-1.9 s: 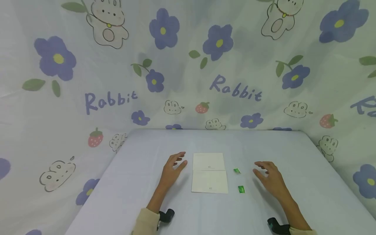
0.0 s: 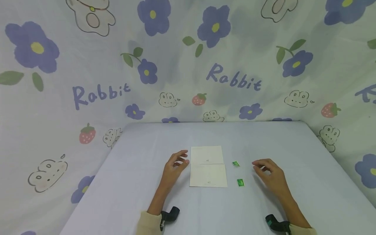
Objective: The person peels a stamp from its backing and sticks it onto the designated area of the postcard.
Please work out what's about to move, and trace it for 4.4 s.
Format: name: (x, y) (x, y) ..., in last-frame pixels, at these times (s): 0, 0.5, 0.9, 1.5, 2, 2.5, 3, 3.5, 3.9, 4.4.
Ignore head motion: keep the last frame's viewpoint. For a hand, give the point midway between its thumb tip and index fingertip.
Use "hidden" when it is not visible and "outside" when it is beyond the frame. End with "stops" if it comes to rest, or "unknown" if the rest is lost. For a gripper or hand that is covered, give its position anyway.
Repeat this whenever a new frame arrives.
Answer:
left hand: (182, 157) (183, 158) (186, 159) (188, 160) (188, 161) (190, 162) (192, 163) stops

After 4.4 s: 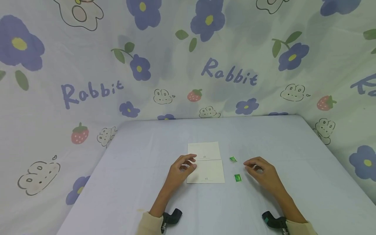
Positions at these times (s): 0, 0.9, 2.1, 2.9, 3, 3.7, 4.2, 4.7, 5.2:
left hand: (190, 162) (191, 163) (193, 164) (194, 165) (194, 165) (196, 166) (197, 167) stops
right hand: (240, 168) (239, 169) (237, 171) (236, 172) stops

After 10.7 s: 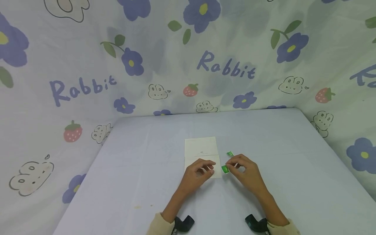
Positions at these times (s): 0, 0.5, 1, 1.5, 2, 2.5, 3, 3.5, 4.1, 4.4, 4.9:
green stamp: (225, 169) (223, 170) (223, 170) (221, 172) (219, 171) (218, 171) (217, 169) (219, 172) (220, 173) (219, 174) (216, 173)
right hand: (221, 167) (219, 168) (218, 169) (217, 170) (216, 171) (216, 168) (215, 170) (214, 173) (216, 170) (215, 172) (213, 175)

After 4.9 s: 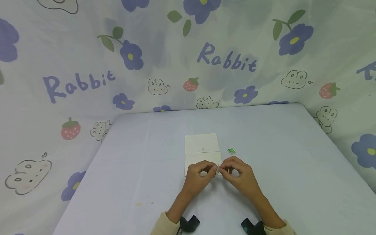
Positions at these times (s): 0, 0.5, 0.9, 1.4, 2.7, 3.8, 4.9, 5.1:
green stamp: (217, 170) (218, 169) (218, 167) (217, 166) (215, 163) (215, 163) (219, 163) (221, 163)
left hand: (212, 169) (212, 169) (210, 167) (209, 166) (206, 164) (207, 164) (211, 168) (211, 168)
right hand: (214, 172) (214, 173) (216, 170) (220, 166) (228, 164) (231, 161) (216, 167) (217, 166)

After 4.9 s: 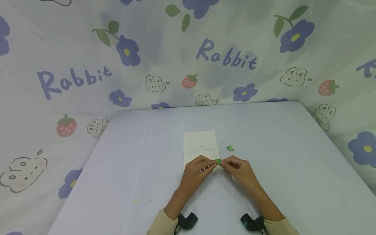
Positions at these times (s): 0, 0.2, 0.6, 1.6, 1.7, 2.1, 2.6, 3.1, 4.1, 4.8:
green stamp: (218, 161) (220, 161) (221, 161) (220, 156) (220, 156) (220, 153) (220, 151) (218, 147) (217, 145) (216, 141)
left hand: (210, 167) (210, 166) (205, 161) (188, 150) (187, 149) (184, 146) stops
right hand: (215, 165) (216, 165) (218, 164) (218, 160) (218, 159) (218, 156) (217, 154) (216, 150) (214, 148) (213, 144)

